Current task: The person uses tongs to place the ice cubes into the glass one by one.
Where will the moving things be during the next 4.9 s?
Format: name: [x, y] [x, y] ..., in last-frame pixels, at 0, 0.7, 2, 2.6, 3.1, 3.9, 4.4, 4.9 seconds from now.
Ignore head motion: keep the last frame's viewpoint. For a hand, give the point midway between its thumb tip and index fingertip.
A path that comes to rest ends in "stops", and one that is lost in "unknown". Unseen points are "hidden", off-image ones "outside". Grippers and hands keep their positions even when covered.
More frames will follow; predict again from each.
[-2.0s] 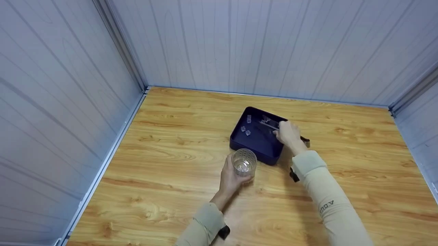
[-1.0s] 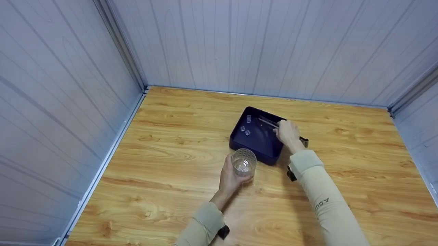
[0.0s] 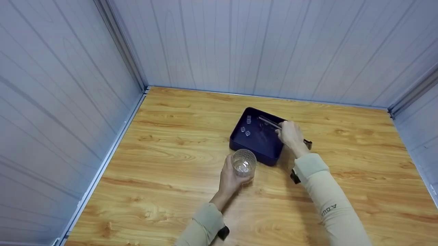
metal tongs: [274, 124] [279, 125] [274, 144] [269, 157] [268, 159] [267, 154] [269, 148] [269, 141]
clear ice cube: [261, 124] [262, 125] [251, 140] [245, 154] [244, 160] hidden hidden hidden
right hand: [275, 128] [281, 128] [278, 147] [273, 159] [271, 161] [273, 156] [274, 151] [274, 143]

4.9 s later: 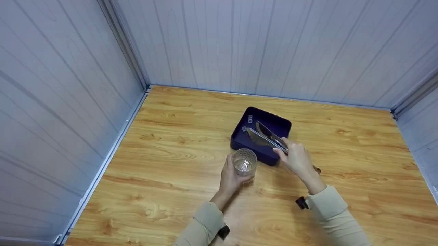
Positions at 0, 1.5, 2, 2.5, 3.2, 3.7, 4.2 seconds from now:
metal tongs: [270, 140] [262, 134] [262, 133] [262, 133] [263, 134] [266, 134] [268, 134]
right hand: [275, 143] [266, 137] [266, 138] [266, 138] [267, 138] [269, 136] [271, 138]

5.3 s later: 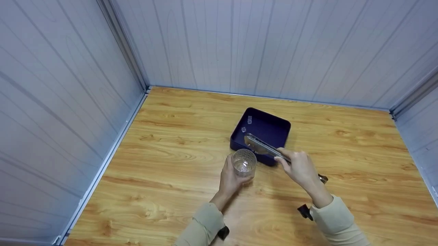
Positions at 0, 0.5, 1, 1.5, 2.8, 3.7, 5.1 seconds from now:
metal tongs: [268, 149] [266, 159] [265, 161] [265, 162] [266, 149] [264, 137] [260, 133]
clear ice cube: [247, 145] [244, 157] [244, 161] hidden hidden hidden hidden
right hand: [273, 153] [270, 161] [268, 164] [268, 166] [271, 152] [268, 139] [263, 136]

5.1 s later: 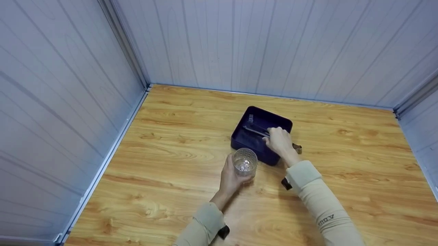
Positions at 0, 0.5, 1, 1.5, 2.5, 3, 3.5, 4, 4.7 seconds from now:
metal tongs: [261, 132] [259, 131] [258, 130] [259, 130] [264, 131] [268, 133] [272, 138] [274, 145] [269, 158]
clear ice cube: [245, 128] [246, 128] [246, 129] [247, 130] [249, 131] [251, 131] [252, 134] [251, 140] [245, 155]
right hand: [264, 135] [262, 134] [262, 134] [262, 134] [267, 135] [272, 135] [275, 141] [276, 149] [272, 162]

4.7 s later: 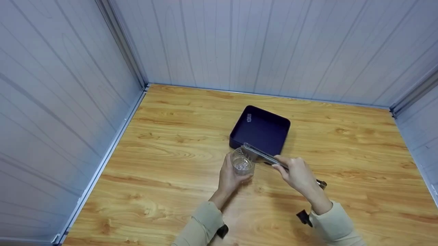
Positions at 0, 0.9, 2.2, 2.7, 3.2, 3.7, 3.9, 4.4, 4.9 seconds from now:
metal tongs: [267, 157] [266, 157] [271, 139] [269, 134] [267, 130] [264, 127] [264, 126] [261, 125] [260, 124]
right hand: [271, 161] [269, 161] [275, 142] [274, 136] [270, 134] [268, 133] [267, 132] [264, 130] [263, 129]

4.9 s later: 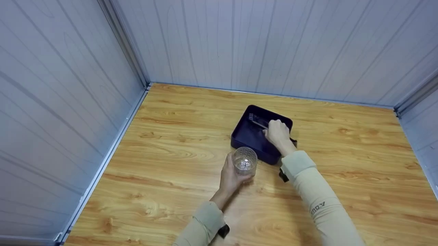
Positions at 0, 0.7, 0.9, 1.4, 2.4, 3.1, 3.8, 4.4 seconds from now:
metal tongs: [262, 124] [261, 123] [261, 123] [261, 122] [268, 123] [275, 126] [276, 135] [274, 147]
clear ice cube: [251, 119] [251, 119] [251, 119] [252, 119] [254, 120] [257, 120] [254, 127] [249, 138]
right hand: [265, 129] [264, 127] [265, 126] [265, 126] [271, 129] [278, 128] [280, 139] [279, 152]

